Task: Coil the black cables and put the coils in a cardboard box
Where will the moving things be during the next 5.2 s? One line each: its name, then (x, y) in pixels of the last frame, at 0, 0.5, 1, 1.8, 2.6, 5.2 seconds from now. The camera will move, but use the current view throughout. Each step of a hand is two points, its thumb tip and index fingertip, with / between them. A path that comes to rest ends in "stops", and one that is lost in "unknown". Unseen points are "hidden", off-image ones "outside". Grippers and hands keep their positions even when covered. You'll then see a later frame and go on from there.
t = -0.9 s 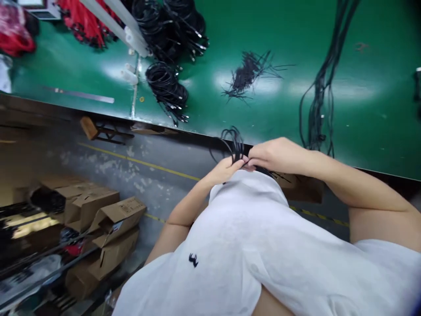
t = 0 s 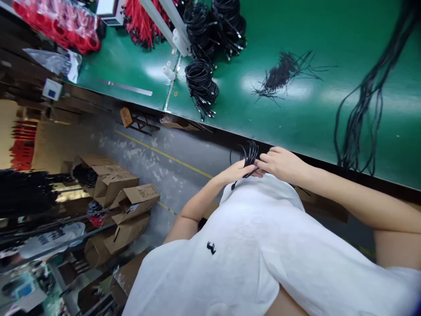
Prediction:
black cable: (246, 156) (275, 160) outside outside outside outside
left hand: (257, 164)/(257, 166) (281, 190)/(280, 192) (270, 162)/(274, 156) (274, 156)/(274, 153) (262, 160)/(262, 158) (218, 186)/(219, 190)
right hand: (263, 167)/(263, 170) (282, 162)/(274, 169) (404, 133)/(392, 154) outside outside (302, 148)/(308, 145)

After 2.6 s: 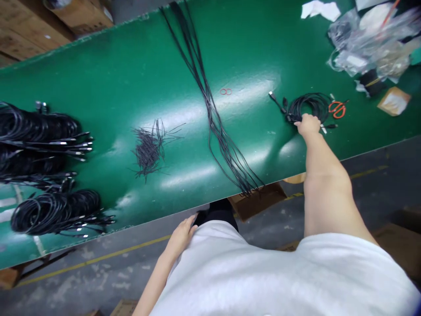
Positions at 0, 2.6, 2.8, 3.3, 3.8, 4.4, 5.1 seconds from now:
black cable: (307, 108) (272, 206) hidden hidden hidden hidden hidden
black cable: hidden (199, 242) (173, 262) (173, 236) (169, 287) (152, 267) (163, 296)
left hand: (194, 225)/(195, 216) (179, 272)/(184, 273) (178, 272)/(185, 263) (136, 300)/(142, 300) outside/(168, 303) (122, 310)/(121, 298) (155, 306)/(171, 299)
right hand: (293, 117)/(306, 120) (205, 215)/(210, 202) (184, 265)/(182, 253) (220, 189)/(223, 184) (154, 240)/(164, 229) (196, 200)/(198, 197) (160, 286)/(171, 271)

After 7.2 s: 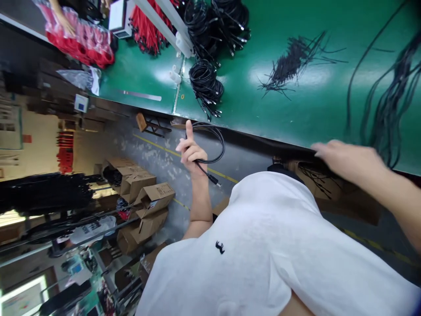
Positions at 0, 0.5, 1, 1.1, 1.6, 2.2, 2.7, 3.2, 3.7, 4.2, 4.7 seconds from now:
black cable: (207, 144) (260, 158) (245, 167) (242, 165) (230, 168) (264, 165) (249, 165) (218, 157) (247, 171) (222, 163) (236, 166)
left hand: (185, 136)/(190, 123) (263, 171)/(270, 172) (238, 160)/(251, 162) (240, 160)/(251, 161) (210, 156)/(222, 152) (262, 171)/(272, 174) (240, 154)/(254, 158) (224, 152)/(231, 146) (225, 156)/(239, 160) (201, 151)/(203, 140) (252, 173)/(259, 174)
right hand: (322, 154)/(316, 150) (270, 163)/(271, 166) (312, 139)/(307, 142) (314, 141)/(307, 145) (322, 137)/(320, 138) (284, 141)/(281, 147) (303, 130)/(299, 136) (310, 180)/(304, 183) (304, 139)/(305, 143) (321, 149)/(321, 146) (277, 167)/(278, 170)

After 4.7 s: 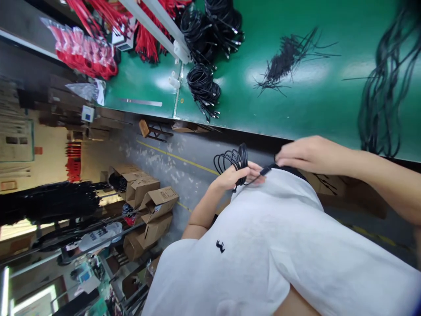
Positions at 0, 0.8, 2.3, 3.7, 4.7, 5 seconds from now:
black cable: (235, 162) (250, 170) (252, 159) (242, 144) (251, 142) (250, 148)
left hand: (250, 168)/(257, 168) (255, 181)/(253, 189) (235, 149)/(236, 160) (242, 146)/(242, 159) (250, 141)/(256, 154) (250, 147)/(258, 154)
right hand: (274, 160)/(276, 164) (242, 166)/(236, 168) (256, 148)/(257, 148) (289, 107)/(287, 109) (278, 151)/(276, 153) (311, 108)/(308, 108)

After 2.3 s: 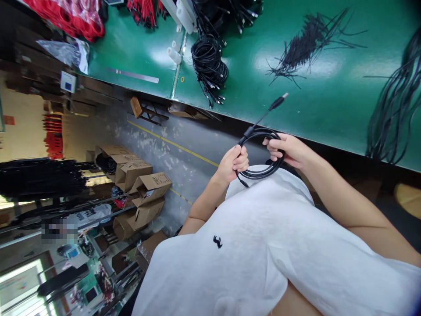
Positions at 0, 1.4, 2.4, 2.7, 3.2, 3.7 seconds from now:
black cable: (259, 154) (250, 136) (259, 135) (258, 141) stops
black twist tie: hidden hidden hidden (313, 96) (339, 77) hidden
left hand: (241, 141)/(242, 153) (250, 138)/(247, 152) (258, 133)/(262, 148) (259, 141)/(264, 149) (251, 144)/(261, 150) (254, 142)/(259, 149)
right hand: (266, 142)/(264, 142) (301, 101)/(298, 103) (284, 147)/(281, 149) (324, 105)/(320, 104) (350, 87)/(344, 85) (318, 118)/(315, 119)

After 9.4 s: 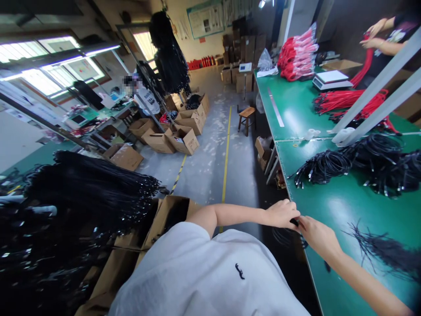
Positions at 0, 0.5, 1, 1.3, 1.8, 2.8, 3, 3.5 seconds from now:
black cable: (289, 232) (286, 232) (305, 226) (298, 233) (290, 245) (276, 250) stops
left hand: (301, 230)/(296, 218) (292, 236)/(301, 227) (306, 247)/(300, 239) (302, 254)/(295, 252) (297, 269)/(285, 263) (276, 284)/(268, 278) (282, 279)/(274, 275) (275, 280)/(273, 276)
right hand: (300, 222)/(299, 226) (292, 229)/(296, 235) (308, 234)/(309, 243) (309, 250)/(307, 248) (299, 255)/(294, 253) (283, 284)/(278, 288) (288, 285)/(285, 288) (287, 283)/(277, 266)

